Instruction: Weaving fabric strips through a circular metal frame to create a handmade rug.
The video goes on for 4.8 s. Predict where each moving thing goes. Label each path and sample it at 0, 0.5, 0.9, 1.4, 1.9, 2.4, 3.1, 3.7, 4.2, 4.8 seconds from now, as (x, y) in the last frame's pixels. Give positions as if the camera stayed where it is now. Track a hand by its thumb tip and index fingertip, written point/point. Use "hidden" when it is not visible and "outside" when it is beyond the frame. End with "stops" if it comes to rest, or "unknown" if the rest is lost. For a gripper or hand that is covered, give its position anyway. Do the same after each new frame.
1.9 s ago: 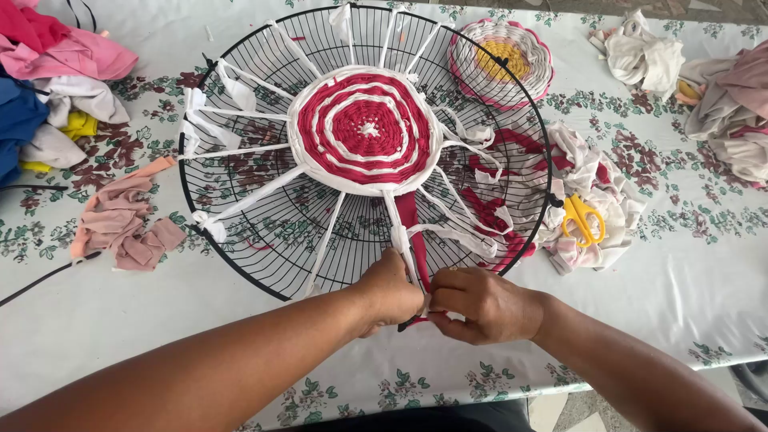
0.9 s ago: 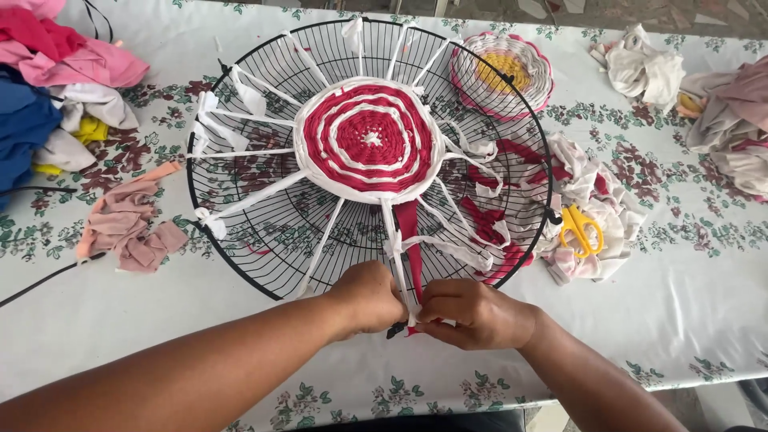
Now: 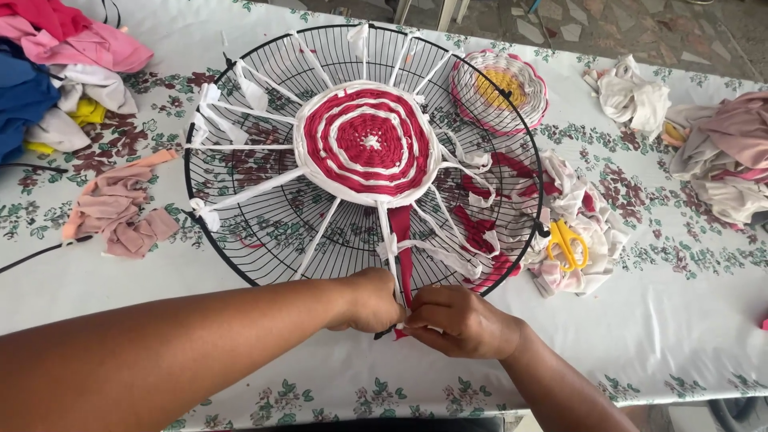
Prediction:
red fabric strip: (404, 252) (404, 252) (404, 252) (404, 252) (405, 256) (459, 219) (559, 205) (574, 228) stops
left hand: (397, 319)/(400, 319) (398, 308)/(388, 301) (390, 320)/(385, 292) (398, 317)/(384, 282) (411, 319)/(399, 290) (395, 314)/(389, 286) (392, 316)/(391, 294) (392, 316)/(386, 289) (375, 295)/(400, 287) (383, 311)/(375, 277)
right hand: (412, 331)/(413, 326) (421, 332)/(417, 328) (418, 330)/(417, 325) (415, 330)/(409, 320) (435, 270)/(427, 266) (513, 171)/(504, 169) (599, 200)/(606, 196) (568, 200)/(565, 191) (536, 202)/(524, 188) (542, 199)/(526, 186)

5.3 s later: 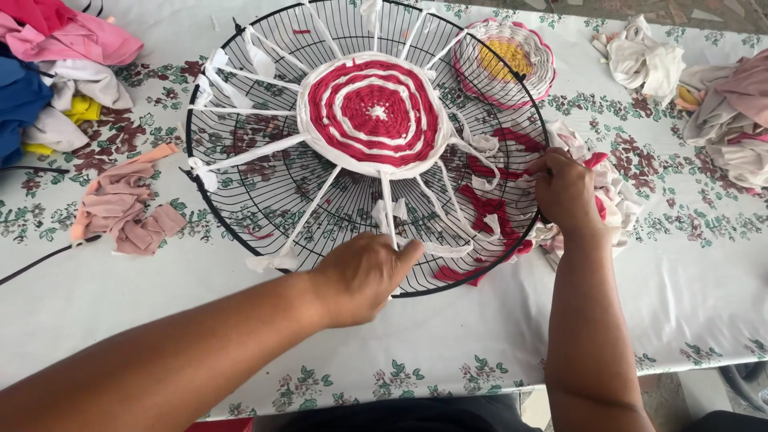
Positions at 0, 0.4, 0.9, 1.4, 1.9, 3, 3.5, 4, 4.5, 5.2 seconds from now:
left hand: (380, 274)/(409, 255) (373, 282)/(378, 252) (382, 282)/(390, 251) (368, 256)/(380, 259) (379, 293)/(377, 291) (375, 289)/(370, 255) (361, 279)/(372, 281) (327, 186)/(328, 178) (342, 198)/(344, 200) (368, 210)/(369, 198)
right hand: (543, 179)/(530, 175) (542, 175)/(532, 166) (455, 196)/(443, 169) (396, 265)/(391, 247) (390, 266)/(378, 258) (397, 281)/(388, 272) (400, 274)/(393, 271) (403, 263)/(399, 252) (428, 259)/(406, 242) (389, 280)/(373, 264)

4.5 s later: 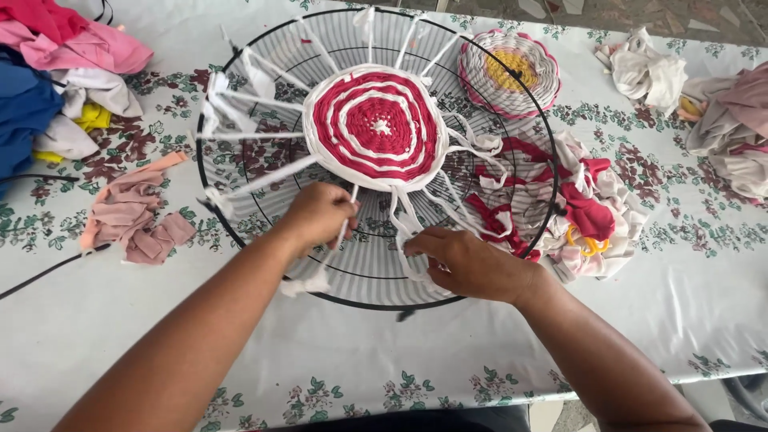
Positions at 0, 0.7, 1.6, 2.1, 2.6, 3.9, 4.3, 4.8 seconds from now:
round black wire frame with red and white weaving: (377, 155) (377, 158) (376, 156) (375, 162) (373, 164) (393, 165) (394, 167) (388, 165)
left hand: (351, 210)/(353, 212) (376, 222)/(377, 209) (388, 282)/(395, 281) (380, 215)/(399, 211) (402, 233)/(418, 215) (289, 247)/(310, 231) (285, 245)/(308, 220) (297, 274)/(311, 259)
right hand: (437, 270)/(414, 254) (399, 292)/(383, 275) (437, 221)/(426, 219) (412, 256)/(410, 239) (424, 216)/(406, 179) (342, 247)/(334, 244) (299, 273)/(299, 272) (364, 222)/(365, 226)

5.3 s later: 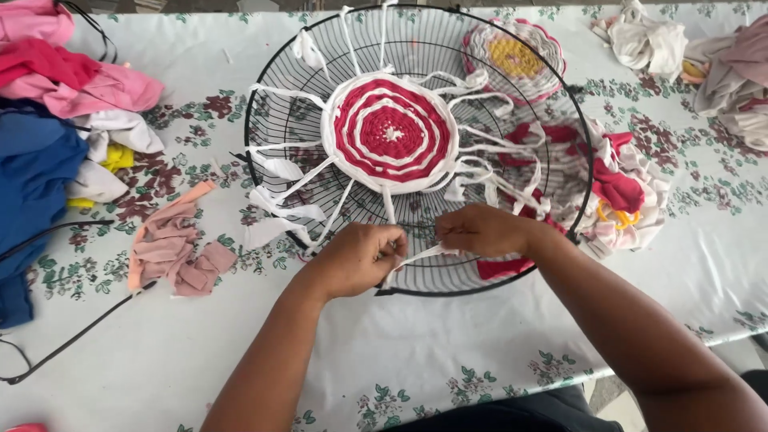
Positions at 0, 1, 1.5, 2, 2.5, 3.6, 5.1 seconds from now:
round black wire frame with red and white weaving: (415, 149) (384, 173) (392, 172) (392, 171) (390, 169) (409, 173) (400, 168)
left hand: (394, 261)/(399, 262) (438, 296)/(478, 264) (397, 274)/(420, 252) (386, 262)/(398, 247) (427, 303)/(423, 294) (470, 313)/(470, 314) (375, 308)/(391, 300)
right hand: (448, 239)/(446, 244) (456, 242)/(454, 244) (441, 285)/(420, 260) (437, 275)/(411, 249) (444, 251)/(436, 255) (483, 321)/(478, 294) (423, 249)/(409, 246)

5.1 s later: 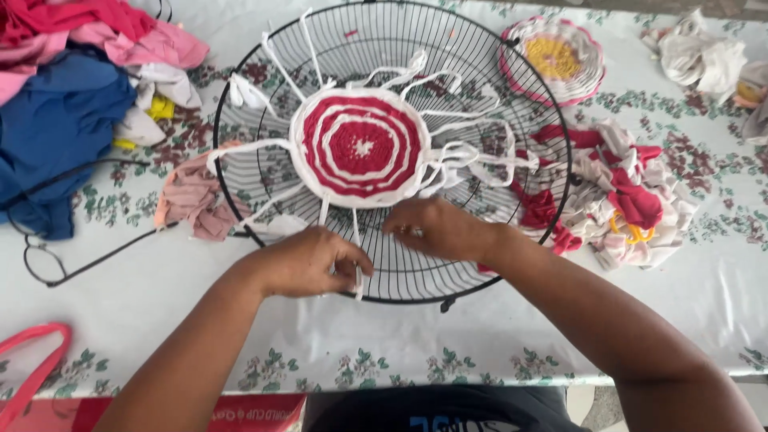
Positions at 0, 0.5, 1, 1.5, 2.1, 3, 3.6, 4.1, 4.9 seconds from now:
round black wire frame with red and white weaving: (389, 151) (398, 154) (404, 157) (404, 158) (383, 154) (387, 143) stops
left hand: (344, 286)/(363, 281) (347, 277)/(352, 279) (346, 276)/(345, 278) (357, 282)/(346, 291) (361, 285)/(353, 291) (367, 286)/(369, 280) (361, 285)/(368, 283) (365, 291)/(369, 295) (366, 287)/(370, 289)
right hand: (401, 236)/(388, 231) (371, 286)/(368, 278) (362, 288)/(363, 283) (367, 284)/(367, 284) (372, 287)/(367, 250) (389, 285)/(372, 278) (387, 286)/(371, 242) (394, 291)/(377, 247) (364, 295)/(379, 297)

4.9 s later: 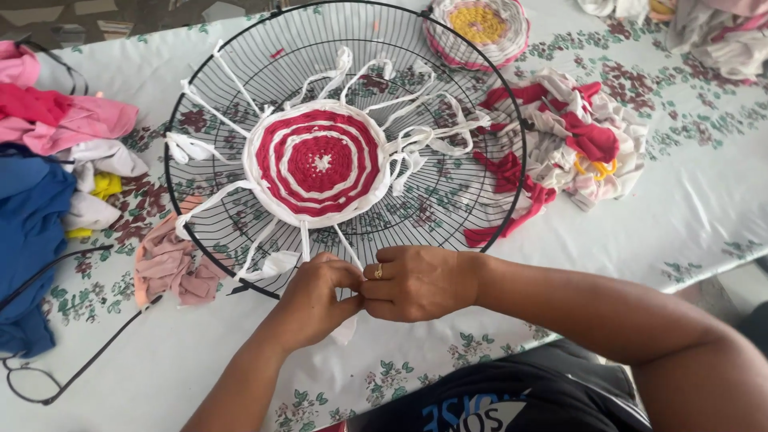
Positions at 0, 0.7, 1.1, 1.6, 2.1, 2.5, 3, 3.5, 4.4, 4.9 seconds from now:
round black wire frame with red and white weaving: (344, 152) (343, 163) (344, 159) (349, 158) (346, 162) (345, 161) (340, 164) (337, 163) (338, 167) (332, 167)
left hand: (364, 296)/(369, 297) (363, 295)/(359, 291) (365, 271)/(349, 257) (346, 310)/(350, 309) (348, 316)/(355, 307) (344, 318)/(353, 305) (336, 319)/(350, 309) (335, 321)/(350, 313) (338, 324)/(354, 316) (333, 328)/(350, 314)
right hand: (364, 304)/(379, 302) (376, 291)/(381, 285) (366, 297)/(355, 253) (397, 284)/(395, 287) (379, 296)/(374, 296) (378, 285)/(376, 293) (382, 275)/(381, 280) (390, 294)/(415, 287) (429, 246)/(408, 256) (412, 206)/(400, 215)

